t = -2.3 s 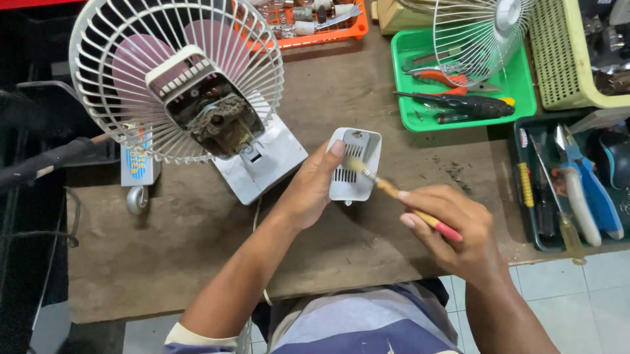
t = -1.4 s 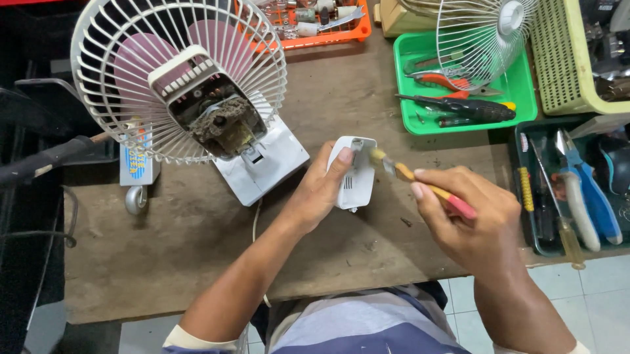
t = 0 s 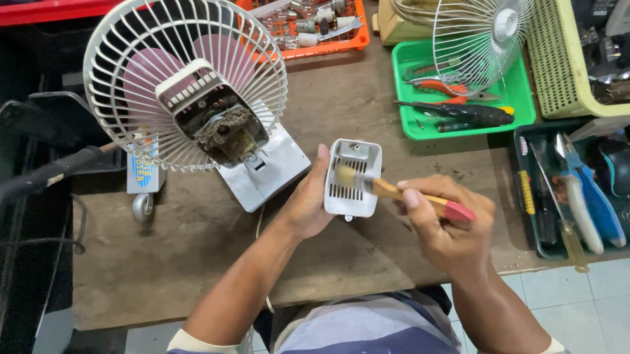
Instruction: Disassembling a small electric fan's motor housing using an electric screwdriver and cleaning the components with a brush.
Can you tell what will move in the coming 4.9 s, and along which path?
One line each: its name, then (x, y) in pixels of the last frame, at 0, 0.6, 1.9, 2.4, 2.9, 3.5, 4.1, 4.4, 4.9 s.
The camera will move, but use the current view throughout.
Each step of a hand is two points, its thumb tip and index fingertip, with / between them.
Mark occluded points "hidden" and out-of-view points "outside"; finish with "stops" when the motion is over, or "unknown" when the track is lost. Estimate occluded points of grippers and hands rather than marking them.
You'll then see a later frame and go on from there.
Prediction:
white vented plastic motor cover: (352, 178) (354, 180) (353, 198) (352, 197) (361, 192) (360, 165) (391, 131) (362, 139) (356, 155)
wooden paintbrush with red tip: (404, 194) (407, 192) (384, 204) (386, 211) (451, 213) (464, 192) (462, 225) (454, 246) (463, 221)
left hand: (324, 144)/(367, 163) (330, 139)/(373, 145) (343, 163)/(373, 188) (340, 159)/(367, 186) (351, 172)/(372, 167) (356, 166)/(362, 137) (408, 160)/(382, 97) (368, 142)/(363, 112) (347, 143)/(364, 134)
right hand: (408, 192)/(401, 188) (411, 187)/(407, 192) (381, 201)/(377, 205) (377, 228)/(366, 213) (451, 225)/(444, 213) (465, 204)/(465, 191) (460, 230)/(452, 222) (458, 253)/(452, 244) (468, 225)/(464, 218)

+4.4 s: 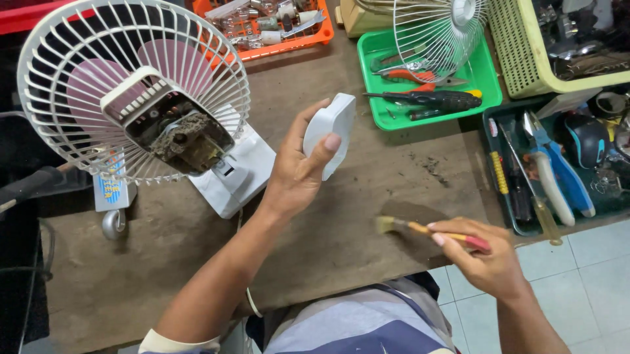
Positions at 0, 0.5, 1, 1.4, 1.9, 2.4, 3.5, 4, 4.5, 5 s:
white vented plastic motor cover: (331, 134) (328, 150) (314, 149) (282, 193) (278, 219) (298, 215) (329, 224) (329, 224) (329, 224) (333, 217)
wooden paintbrush with red tip: (433, 232) (439, 207) (434, 206) (439, 204) (340, 151) (423, 193) (496, 169) (550, 171) (494, 174) (417, 217)
left hand: (335, 136)/(330, 107) (314, 140)/(334, 129) (301, 145)/(316, 120) (265, 194)/(282, 160) (256, 218)/(282, 189) (282, 210)/(304, 195) (428, 186)/(426, 189) (423, 181)/(407, 183) (411, 175)/(434, 164) (350, 266)/(324, 192)
right hand: (437, 239)/(432, 230) (445, 210)/(440, 204) (436, 214)/(434, 204) (443, 208)/(442, 202) (331, 158)/(343, 156) (416, 197)/(420, 196) (502, 163)/(495, 159) (576, 169)/(566, 156) (497, 176)/(500, 171) (414, 225)/(412, 212)

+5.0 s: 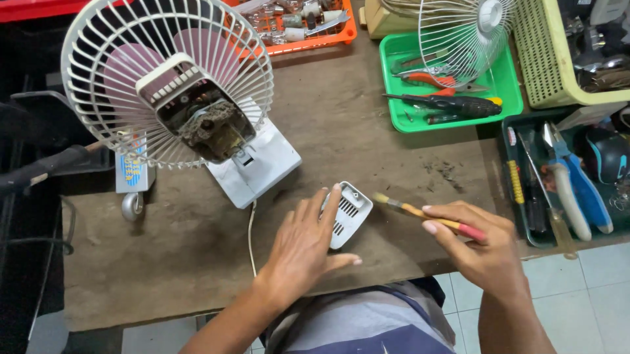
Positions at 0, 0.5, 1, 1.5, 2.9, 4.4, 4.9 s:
white vented plastic motor cover: (345, 213) (352, 179) (355, 183) (353, 184) (356, 185) (335, 180) (338, 186)
wooden paintbrush with red tip: (431, 217) (442, 201) (400, 207) (395, 202) (440, 193) (419, 205) (413, 213)
left hand: (358, 263)/(338, 187) (358, 209)/(334, 156) (358, 208)/(337, 158) (355, 207)/(342, 161) (360, 221)/(332, 156) (309, 175)/(342, 132) (303, 169)/(352, 136)
right hand: (427, 225)/(426, 212) (438, 210)/(442, 197) (395, 223)/(395, 206) (389, 217)/(386, 200) (445, 194)/(448, 186) (400, 207)/(410, 198) (399, 217)/(405, 207)

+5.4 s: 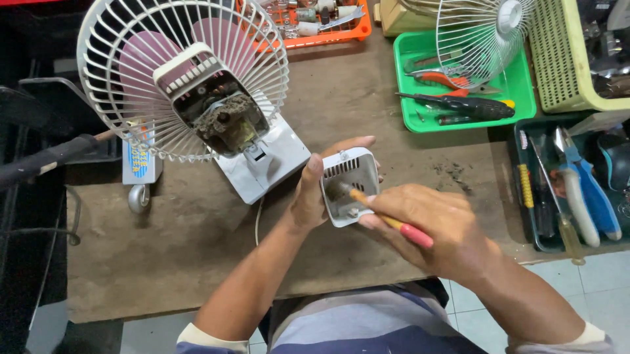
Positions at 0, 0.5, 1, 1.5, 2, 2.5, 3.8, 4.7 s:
white vented plastic motor cover: (350, 187) (350, 185) (349, 181) (351, 180) (353, 183) (357, 186) (361, 175) (364, 157)
wooden paintbrush with red tip: (380, 212) (385, 221) (386, 201) (384, 188) (407, 174) (432, 156) (378, 196) (427, 154)
left hand: (315, 158)/(370, 141) (321, 149)/(368, 143) (314, 136)/(364, 144) (314, 136)/(365, 145) (318, 139)/(368, 144) (327, 142)/(366, 149) (344, 151)/(349, 149) (343, 148)/(371, 124)
right hand: (364, 221)/(363, 203) (375, 238)/(369, 223) (377, 217)/(370, 197) (377, 195)/(377, 181) (406, 182)/(406, 168) (426, 155)/(426, 147) (356, 224)/(371, 187) (419, 156)/(404, 137)

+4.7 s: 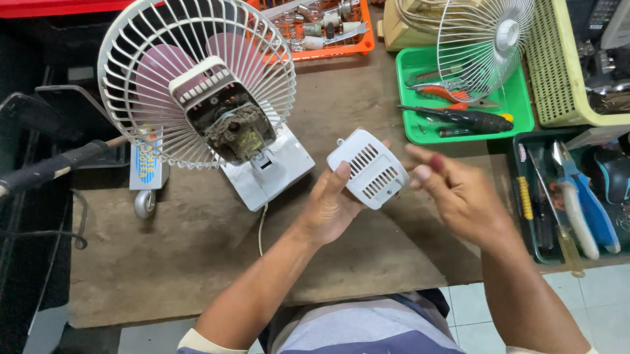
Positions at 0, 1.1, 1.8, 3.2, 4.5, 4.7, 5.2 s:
white vented plastic motor cover: (368, 169) (355, 164) (352, 162) (349, 161) (358, 170) (356, 171) (360, 194)
wooden paintbrush with red tip: (429, 167) (433, 223) (425, 228) (416, 215) (438, 195) (472, 188) (459, 198)
left hand: (348, 159)/(375, 137) (346, 162)/(337, 124) (342, 160)/(333, 123) (340, 157)/(327, 128) (355, 168)/(345, 132) (353, 166)/(351, 142) (350, 171)/(369, 158)
right hand: (421, 169)/(407, 150) (435, 218)/(426, 217) (421, 224)/(413, 224) (406, 222)/(404, 211) (441, 200)/(431, 191) (489, 187)/(472, 180) (464, 198)/(452, 190)

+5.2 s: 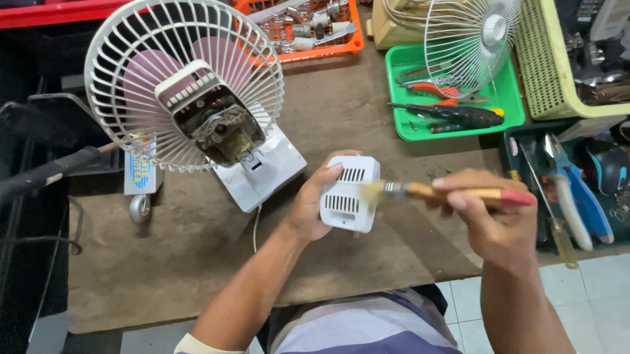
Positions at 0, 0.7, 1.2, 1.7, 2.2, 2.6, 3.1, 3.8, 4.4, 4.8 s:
white vented plastic motor cover: (350, 193) (373, 177) (375, 181) (388, 191) (384, 196) (387, 200) (382, 167) (374, 183) (378, 189) (374, 179)
wooden paintbrush with red tip: (447, 194) (479, 188) (499, 172) (521, 176) (483, 179) (423, 195) (426, 196) (462, 204) (488, 147) (481, 167)
left hand: (340, 170)/(359, 156) (377, 203)/(370, 161) (378, 203)/(378, 168) (379, 210)/(391, 175) (375, 212)/(392, 178) (377, 221)/(397, 177) (368, 183)/(363, 141) (363, 187)/(356, 144) (364, 194)/(356, 145) (371, 210)/(351, 138)
right hand: (452, 193)/(440, 185) (487, 192)/(478, 175) (506, 154)/(497, 161) (535, 169)/(503, 165) (473, 160)/(470, 181) (405, 226)/(402, 183) (400, 207)/(412, 193) (465, 202)/(455, 197) (493, 147)/(491, 138) (489, 155)/(485, 157)

